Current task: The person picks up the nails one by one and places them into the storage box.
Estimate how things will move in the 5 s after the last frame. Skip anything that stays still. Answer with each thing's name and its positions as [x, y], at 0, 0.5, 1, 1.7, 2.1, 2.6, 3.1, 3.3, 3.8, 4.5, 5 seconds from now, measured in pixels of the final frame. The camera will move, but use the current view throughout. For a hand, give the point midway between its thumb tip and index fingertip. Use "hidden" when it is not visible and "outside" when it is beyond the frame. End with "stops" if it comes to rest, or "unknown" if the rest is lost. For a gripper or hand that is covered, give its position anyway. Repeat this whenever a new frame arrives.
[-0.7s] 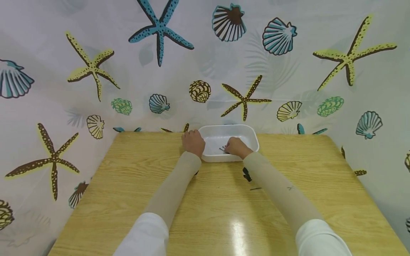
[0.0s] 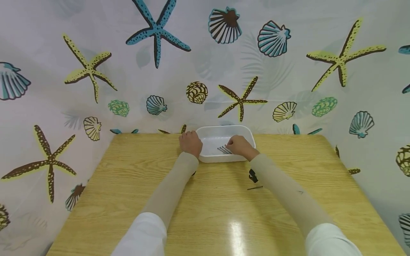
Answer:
dark metal nail: hidden [258, 167] [258, 167] [258, 167] [259, 167] [257, 167] [258, 168] [258, 168] [248, 163] stops
right hand: [228, 146] [238, 145] [244, 150] [255, 165] [263, 169] [262, 168] [261, 169] [262, 169] [267, 169] [263, 165] [262, 166]

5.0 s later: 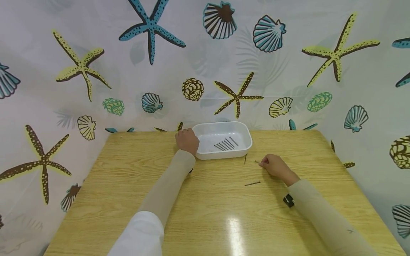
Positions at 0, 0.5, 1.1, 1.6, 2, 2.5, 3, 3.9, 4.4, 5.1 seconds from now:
dark metal nail: [259, 162] [258, 160] [259, 152] [254, 145] [245, 144] [235, 143] [224, 142] [217, 144] stops
right hand: [259, 162] [259, 160] [259, 153] [255, 147] [245, 145] [235, 144] [225, 144] [219, 144] stops

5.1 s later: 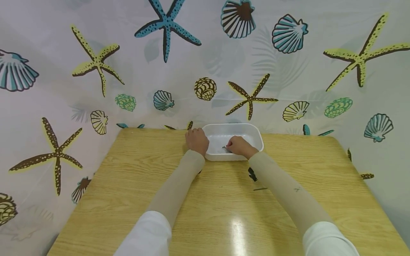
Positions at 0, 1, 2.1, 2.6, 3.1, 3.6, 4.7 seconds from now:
dark metal nail: [256, 163] [256, 163] [256, 163] [256, 163] [256, 163] [256, 163] [267, 157]
right hand: [227, 148] [227, 148] [260, 138] [272, 149] [262, 158] [257, 160] [268, 157]

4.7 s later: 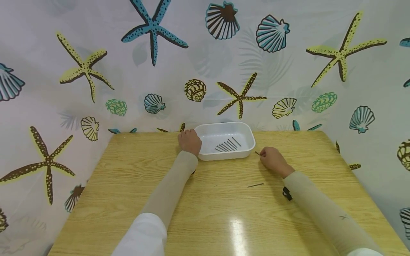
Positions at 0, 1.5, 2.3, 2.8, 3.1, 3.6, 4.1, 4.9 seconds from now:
dark metal nail: [259, 154] [258, 154] [259, 152] [262, 145] [262, 141] [257, 136] [243, 133] [236, 136]
right hand: [260, 154] [258, 154] [260, 152] [262, 145] [262, 142] [256, 137] [244, 134] [237, 137]

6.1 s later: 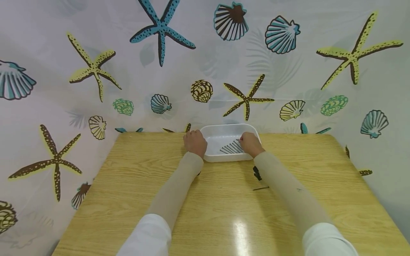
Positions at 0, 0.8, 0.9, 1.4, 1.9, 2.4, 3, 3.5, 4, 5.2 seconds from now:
right hand: [240, 141] [240, 141] [240, 141] [239, 139] [236, 144] [240, 158] [250, 177] [252, 187] stops

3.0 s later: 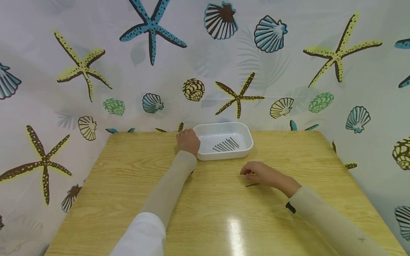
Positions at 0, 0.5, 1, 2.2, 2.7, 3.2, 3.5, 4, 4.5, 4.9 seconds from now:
dark metal nail: [252, 185] [252, 185] [250, 186] [250, 186] [245, 181] [236, 163] [229, 155] [221, 146] [215, 145] [212, 147]
right hand: [242, 173] [245, 183] [247, 185] [247, 183] [244, 178] [235, 163] [228, 155] [221, 146] [214, 145] [212, 146]

